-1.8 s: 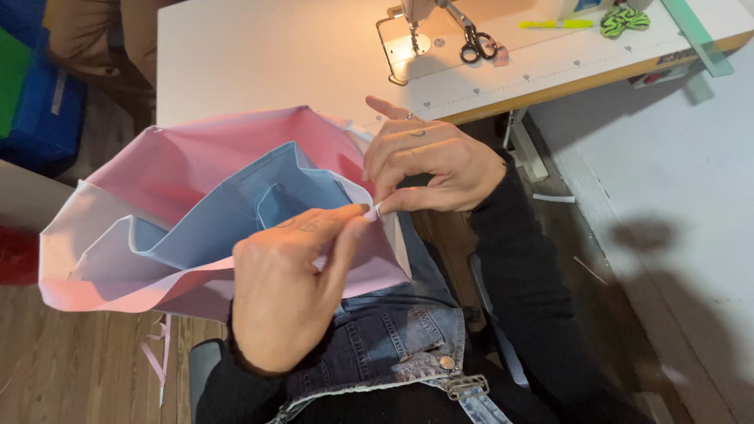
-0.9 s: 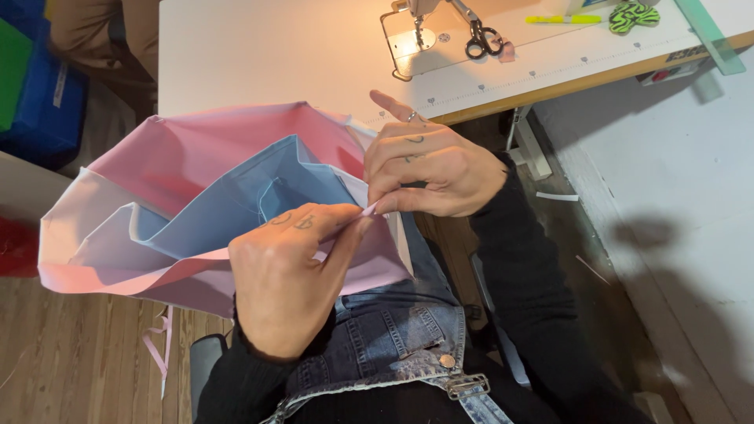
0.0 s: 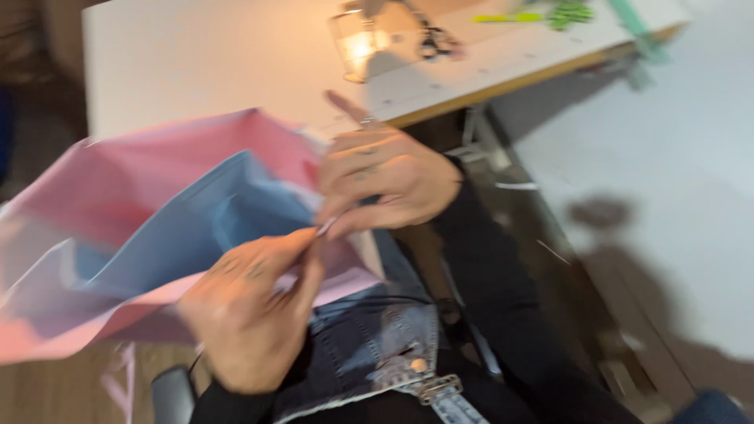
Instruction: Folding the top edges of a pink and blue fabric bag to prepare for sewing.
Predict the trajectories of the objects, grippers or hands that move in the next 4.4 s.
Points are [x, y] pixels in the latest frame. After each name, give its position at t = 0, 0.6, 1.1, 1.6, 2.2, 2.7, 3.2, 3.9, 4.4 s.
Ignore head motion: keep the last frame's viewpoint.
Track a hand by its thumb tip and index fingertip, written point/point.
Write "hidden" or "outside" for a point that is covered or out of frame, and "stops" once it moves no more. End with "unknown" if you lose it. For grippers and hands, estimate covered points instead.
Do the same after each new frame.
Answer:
pink and blue fabric bag: [177, 230] [249, 223] [239, 218] [170, 221] [168, 220] [181, 212] [195, 211] [190, 215] [202, 200]
small sewing pin: hidden hidden hidden hidden [355, 226] [340, 230] [355, 225] [351, 227] hidden
left hand: [316, 246]/[306, 237] [280, 291]/[294, 271] [278, 295]/[281, 265] [327, 237]/[315, 229] [328, 255]/[318, 245] [334, 255]/[328, 246] [333, 252]/[330, 241] [343, 232]/[340, 224] [343, 256]/[353, 243]
right hand: [338, 241]/[329, 225] [604, 7]/[610, 1] [574, 1]/outside [650, 62]/[623, 70] [360, 223]/[369, 215] [347, 227]/[354, 218] [365, 226]/[364, 221] [363, 228]/[357, 219] [377, 182]/[343, 166]

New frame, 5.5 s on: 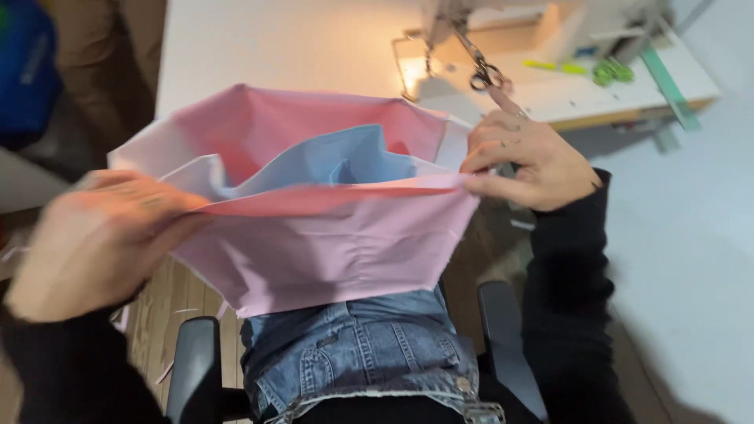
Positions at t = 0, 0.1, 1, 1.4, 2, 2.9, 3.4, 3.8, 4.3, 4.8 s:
pink and blue fabric bag: [306, 194] [291, 199] [294, 195] [293, 194] [289, 206] [270, 197] [276, 208] [286, 206] stops
left hand: [206, 223]/[203, 203] [186, 229]/[183, 213] [332, 164]/[327, 177] [333, 187]/[340, 182] [325, 183]/[331, 190] [375, 201]/[367, 206] [325, 219]/[336, 203] [304, 227]/[322, 221] [219, 218]/[239, 196] [316, 216]/[310, 194]
right hand: [470, 188]/[473, 177] [463, 190]/[468, 181] [451, 169]/[454, 162] [448, 167]/[454, 161] [427, 196]/[435, 189] [425, 204]/[424, 197] [406, 212]/[404, 198] [400, 202]/[403, 195] [401, 185]/[410, 182] [397, 189]/[408, 186]

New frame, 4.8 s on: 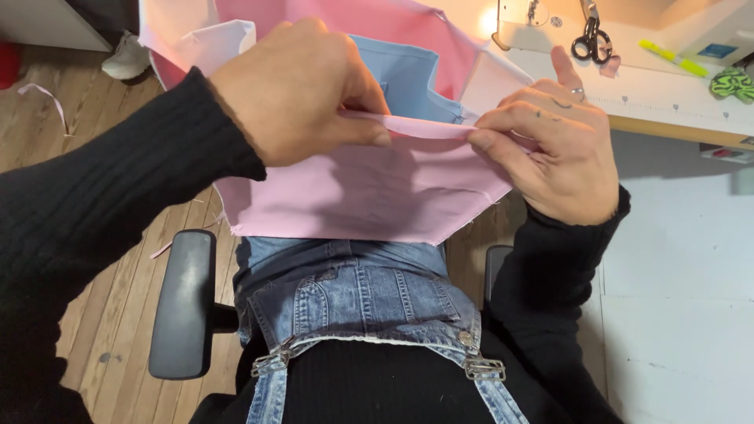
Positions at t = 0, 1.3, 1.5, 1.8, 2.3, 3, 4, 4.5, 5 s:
pink and blue fabric bag: [348, 124] [351, 131] [350, 130] [348, 130] [333, 120] [316, 120] [337, 128] [339, 125] [345, 122]
left hand: [383, 140]/[380, 114] [373, 118]/[373, 105] [371, 121]/[371, 111] [371, 119]/[373, 108] [375, 125]/[376, 114] [391, 148]/[376, 136] [258, 93]/[264, 86] [303, 147]/[310, 125] [299, 144]/[295, 135]
right hand: [474, 136]/[487, 137] [517, 111]/[532, 116] [514, 114]/[529, 117] [496, 133]/[504, 128] [452, 147]/[461, 110] [430, 149]/[442, 138] [446, 159]/[455, 149] stops

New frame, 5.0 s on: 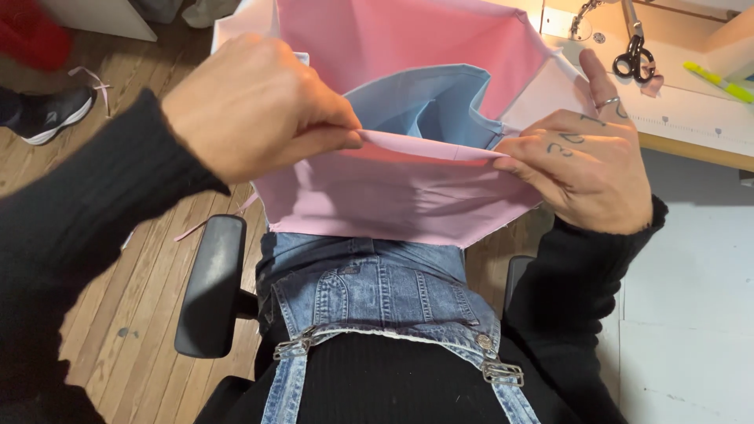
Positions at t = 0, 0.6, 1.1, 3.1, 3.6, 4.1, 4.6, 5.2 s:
pink and blue fabric bag: [395, 124] [386, 117] [361, 100] [274, 140] [317, 129] [334, 128] [324, 130] [361, 126]
left hand: [351, 142]/[346, 133] [366, 149]/[332, 139] [214, 83]/[236, 47] unknown
right hand: [494, 164]/[502, 154] [437, 155]/[458, 127] [452, 148]/[482, 132] [257, 91]/[276, 84] [304, 74]/[308, 69] [318, 69]/[328, 76] [310, 79]/[312, 77] [400, 113]/[404, 101]

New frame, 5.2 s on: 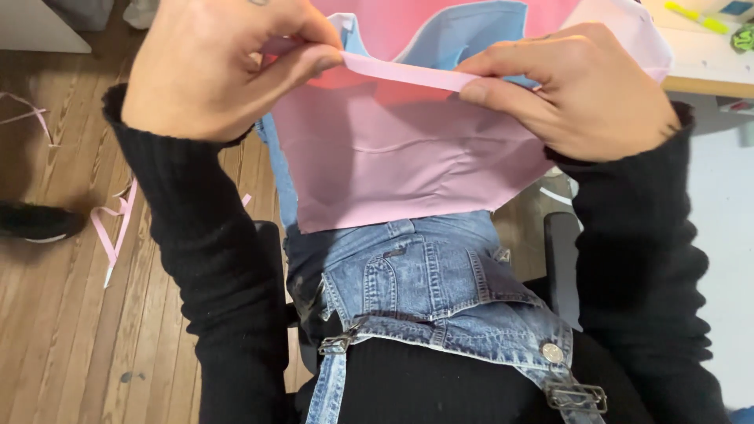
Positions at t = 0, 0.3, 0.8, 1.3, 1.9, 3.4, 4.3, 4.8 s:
pink and blue fabric bag: [430, 106] [417, 104] [411, 95] [418, 81] [397, 79] [411, 101] [418, 116] [413, 94]
left hand: [330, 57]/[323, 46] [315, 56]/[310, 48] [354, 49]/[350, 40] [373, 61]/[349, 51] [365, 76]/[357, 65] [327, 65]/[318, 49] [319, 68]/[316, 49] [282, 55]/[270, 41]
right hand: [467, 90]/[463, 78] [471, 65]/[478, 78] [458, 61]/[466, 71] [414, 62]/[411, 49] [500, 17]/[468, 26] [584, 80]/[588, 74] [573, 68]/[579, 66] [581, 62]/[595, 63]

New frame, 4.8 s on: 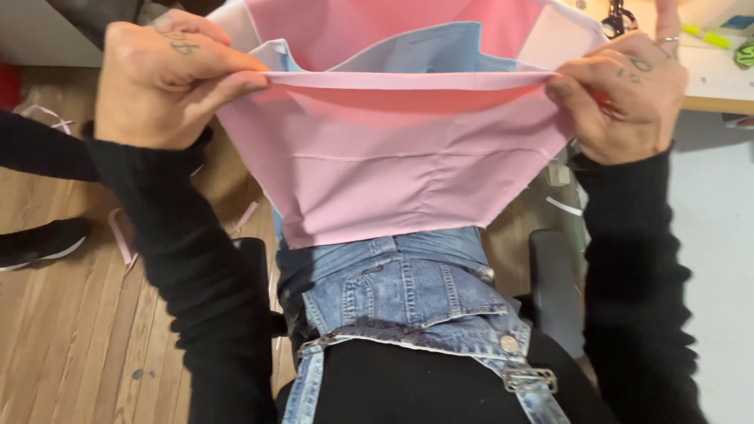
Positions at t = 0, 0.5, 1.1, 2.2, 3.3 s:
pink and blue fabric bag: [389, 112] [390, 129] [386, 121] [388, 134] [389, 128]
left hand: [267, 77]/[256, 66] [407, 56]/[395, 59] [397, 99]/[385, 101] [398, 199]/[385, 186] [305, 189]/[308, 165]
right hand: [551, 83]/[564, 85] [522, 100]/[538, 96] [521, 105]/[524, 84] [450, 187]/[429, 167] [529, 191]/[530, 159]

